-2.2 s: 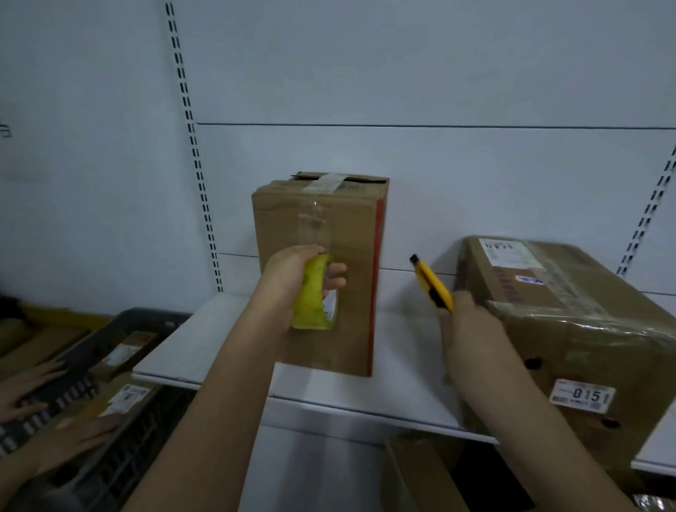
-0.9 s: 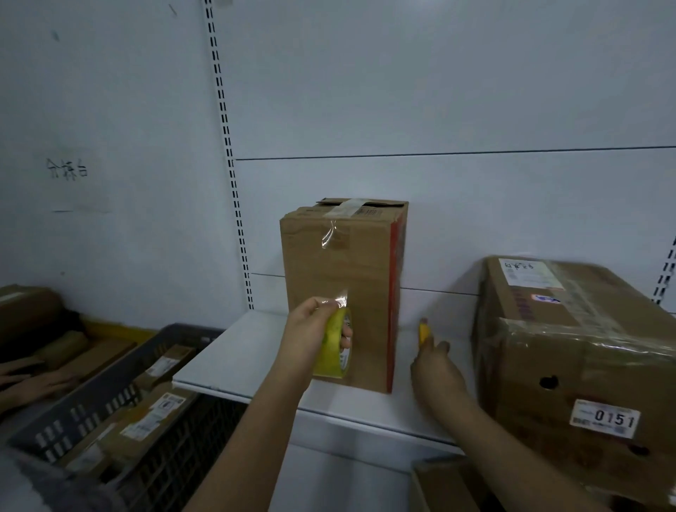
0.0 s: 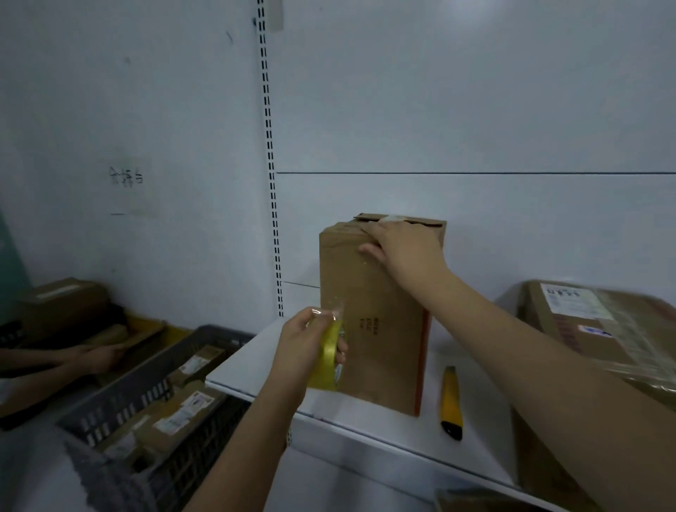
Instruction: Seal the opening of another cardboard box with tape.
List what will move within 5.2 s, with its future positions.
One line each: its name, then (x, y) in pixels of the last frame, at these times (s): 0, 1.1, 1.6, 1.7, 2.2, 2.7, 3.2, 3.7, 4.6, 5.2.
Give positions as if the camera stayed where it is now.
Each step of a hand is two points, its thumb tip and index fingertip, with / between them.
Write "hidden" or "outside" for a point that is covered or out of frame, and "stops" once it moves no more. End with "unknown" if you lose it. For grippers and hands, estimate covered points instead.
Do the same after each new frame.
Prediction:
red and brown printed cardboard box: (380, 317) (371, 322) (374, 320) (374, 320) (391, 296) (371, 296) (356, 352) (331, 369) stops
yellow roll of packing tape: (326, 355) (304, 313) (230, 253) (253, 255) (315, 245) (276, 290) (296, 395) (323, 427) (320, 501) (328, 500)
left hand: (332, 313)/(338, 322) (298, 258)/(311, 273) (219, 209)/(233, 210) (243, 212)/(254, 216) (358, 238)/(328, 220) (310, 295)/(289, 265) (322, 394)/(308, 368) (347, 442)/(343, 412) (330, 481)/(327, 437) (341, 473)/(308, 414)
right hand: (360, 240)/(365, 222) (375, 227)/(359, 226) (360, 224)/(349, 229) (360, 229)/(350, 229) (404, 226)/(470, 190) (382, 286)/(454, 235) (393, 380)/(449, 328) (325, 402)/(329, 365) (330, 299)/(338, 298) (343, 311)/(349, 253)

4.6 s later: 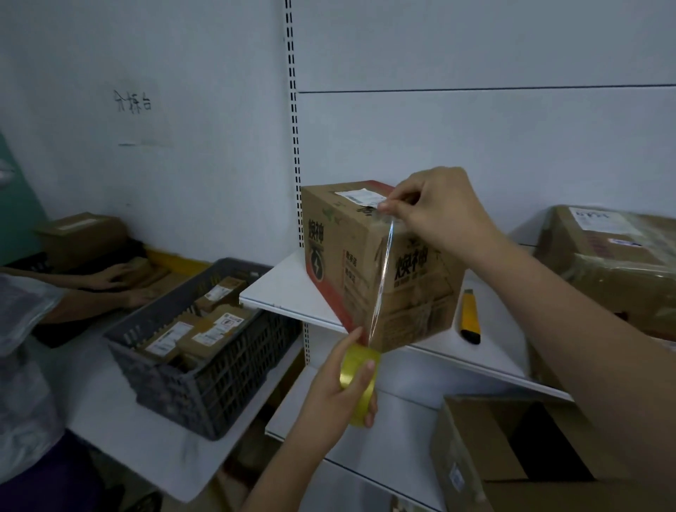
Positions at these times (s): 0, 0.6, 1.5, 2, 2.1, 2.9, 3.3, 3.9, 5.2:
red and brown printed cardboard box: (380, 266) (380, 266) (380, 266) (380, 266) (380, 266) (380, 266) (380, 266) (380, 266) (379, 213)
yellow roll of packing tape: (359, 382) (365, 383) (367, 383) (371, 405) (368, 401) (379, 381) (377, 370) (377, 370) (364, 342)
left hand: (373, 363)/(367, 331) (381, 358)/(347, 315) (369, 361)/(344, 323) (379, 374)/(362, 358) (375, 369)/(360, 355) (381, 340)/(329, 316) (383, 254)/(364, 228) (382, 266)/(363, 241) (357, 221)/(334, 188)
right hand: (376, 203)/(382, 204) (382, 221)/(389, 165) (378, 254)/(365, 253) (379, 255)/(369, 256) (378, 254)/(370, 255) (388, 249)/(376, 217) (401, 239)/(406, 208) (399, 275)/(407, 243) (437, 213)/(421, 223)

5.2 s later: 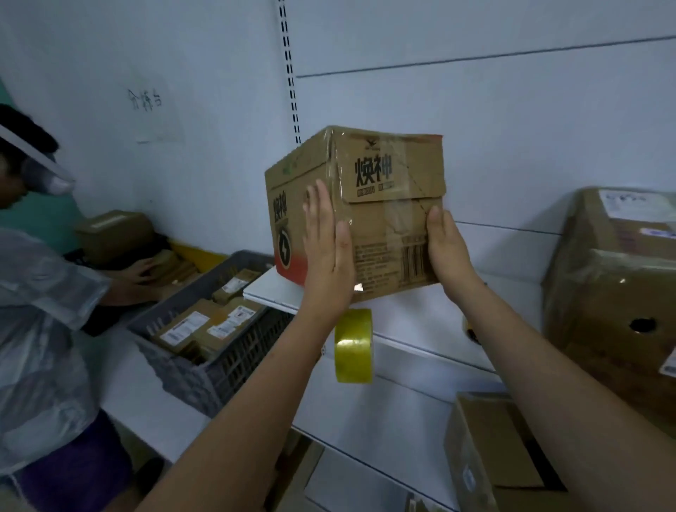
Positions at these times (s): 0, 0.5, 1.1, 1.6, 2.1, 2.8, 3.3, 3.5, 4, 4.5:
red and brown printed cardboard box: (357, 211) (386, 155) (388, 198) (409, 220) (413, 222) (413, 222) (387, 212) (395, 208) stops
yellow roll of packing tape: (354, 345) (378, 293) (420, 236) (406, 196) (416, 198) (413, 202) (423, 245) (431, 242) (430, 260) (399, 278)
yellow utility knife: (470, 329) (470, 329) (470, 329) (470, 329) (467, 253) (459, 51) (394, 97) (425, 87) (505, 167) (368, 129)
left hand: (339, 220)/(314, 184) (332, 138)/(294, 105) (371, 111)/(370, 91) (393, 126)/(397, 124) (444, 152)/(367, 135) (425, 157)/(393, 167) (419, 197)/(402, 197) (415, 193)/(407, 195) (416, 218)/(414, 219) (397, 234)/(397, 235)
right hand: (435, 205)/(420, 216) (446, 129)/(435, 157) (436, 105)/(436, 125) (446, 121)/(446, 124) (457, 280)/(480, 275) (443, 98)/(465, 79) (398, 123)/(406, 113) (425, 110)/(412, 81) (519, 167)/(496, 160) (358, 154)/(370, 130)

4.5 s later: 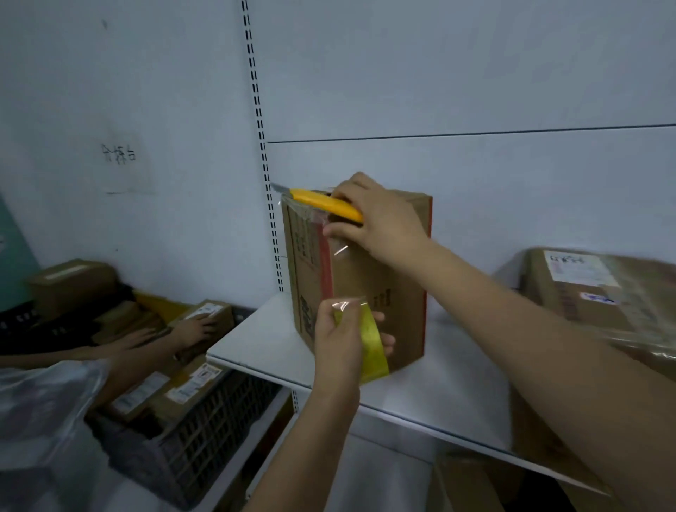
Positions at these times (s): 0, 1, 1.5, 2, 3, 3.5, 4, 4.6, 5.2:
red and brown printed cardboard box: (359, 280) (343, 294) (393, 302) (381, 298) stops
yellow roll of packing tape: (364, 342) (248, 231) (309, 244) (344, 239) (343, 274) (270, 239) (267, 226) (256, 248) (246, 212)
yellow utility knife: (327, 205) (438, 198) (471, 193) (402, 168) (406, 204) (592, 173) (529, 190) (516, 174) (434, 188)
left hand: (359, 300)/(360, 300) (278, 217)/(250, 214) (343, 228)/(308, 224) (378, 256)/(362, 227) (400, 284)/(387, 244) (306, 275)/(316, 220) (315, 254)/(323, 204) (315, 204)/(318, 201) (304, 195)/(310, 192)
right hand: (320, 225)/(331, 202) (414, 207)/(411, 236) (461, 206)/(453, 215) (357, 198)/(353, 182) (380, 228)/(396, 245) (530, 181)/(532, 197) (487, 207)/(497, 215) (493, 184)/(482, 200) (430, 192)/(447, 214)

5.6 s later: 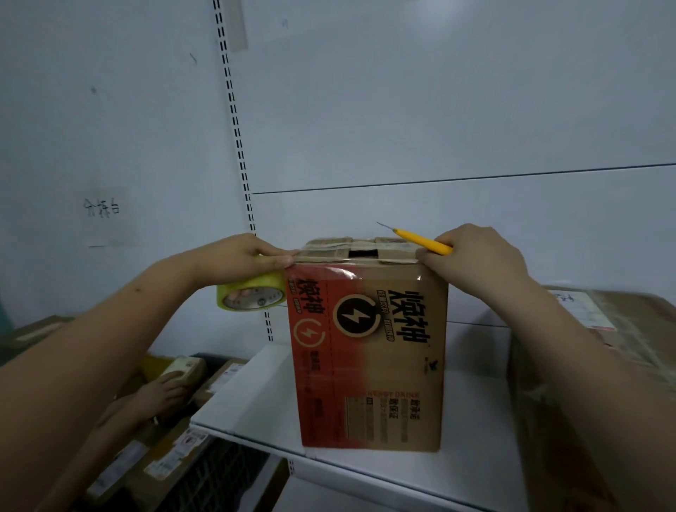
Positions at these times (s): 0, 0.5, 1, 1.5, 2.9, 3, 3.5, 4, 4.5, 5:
red and brown printed cardboard box: (368, 344) (390, 349) (388, 351) (393, 348) (378, 362) (378, 362) (378, 362) (378, 362) (378, 362) (384, 364)
yellow roll of packing tape: (251, 289) (278, 305) (289, 313) (298, 308) (309, 321) (310, 321) (306, 325) (308, 355) (317, 366) (286, 286)
yellow utility knife: (425, 243) (478, 229) (425, 236) (480, 238) (378, 252) (400, 241) (337, 294) (363, 338) (374, 244) (443, 237)
left hand: (296, 259)/(303, 267) (328, 258)/(321, 283) (328, 267)/(337, 289) (333, 266)/(343, 270) (337, 298)/(333, 271) (337, 296)/(335, 281) (325, 295)/(336, 290) (332, 316)/(335, 323) (331, 326)/(339, 327) (289, 247)/(288, 243)
right hand: (423, 247)/(441, 269) (463, 241)/(459, 249) (442, 246)/(434, 229) (478, 242)/(470, 255) (354, 256)/(354, 267) (374, 243)/(378, 267) (347, 317)/(352, 308) (354, 352)/(368, 363) (368, 259)/(380, 264) (409, 243)/(435, 258)

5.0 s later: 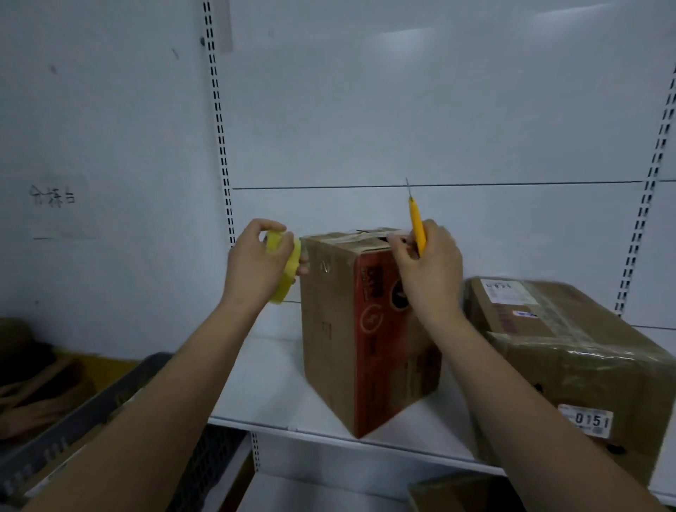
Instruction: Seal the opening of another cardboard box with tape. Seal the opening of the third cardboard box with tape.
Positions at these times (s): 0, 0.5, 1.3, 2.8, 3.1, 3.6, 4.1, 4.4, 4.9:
red and brown printed cardboard box: (370, 329) (359, 313) (292, 350) (260, 342) (260, 342) (260, 342) (260, 342) (260, 342) hidden
yellow roll of packing tape: (283, 266) (259, 216) (218, 413) (489, 353) (480, 359) (329, 358) (496, 396) outside outside
yellow utility knife: (417, 226) (438, 250) (323, 378) outside (667, 377) (470, 365) (555, 455) outside outside
taped brown cardboard box labeled 0151: (565, 375) (565, 375) (565, 375) (571, 380) (554, 382) (407, 374) (390, 360) (390, 360) hidden
left hand: (288, 231)/(285, 228) (265, 200)/(254, 198) (211, 384)/(208, 384) (512, 334)/(493, 328) (485, 337)/(476, 336) (345, 333)/(338, 330) (512, 372)/(498, 357) outside outside
right hand: (391, 230)/(410, 244) (403, 241)/(457, 220) (277, 397)/(358, 327) (661, 356)/(656, 325) (643, 360)/(628, 340) (452, 356)/(461, 329) (538, 387)/(532, 394) outside outside

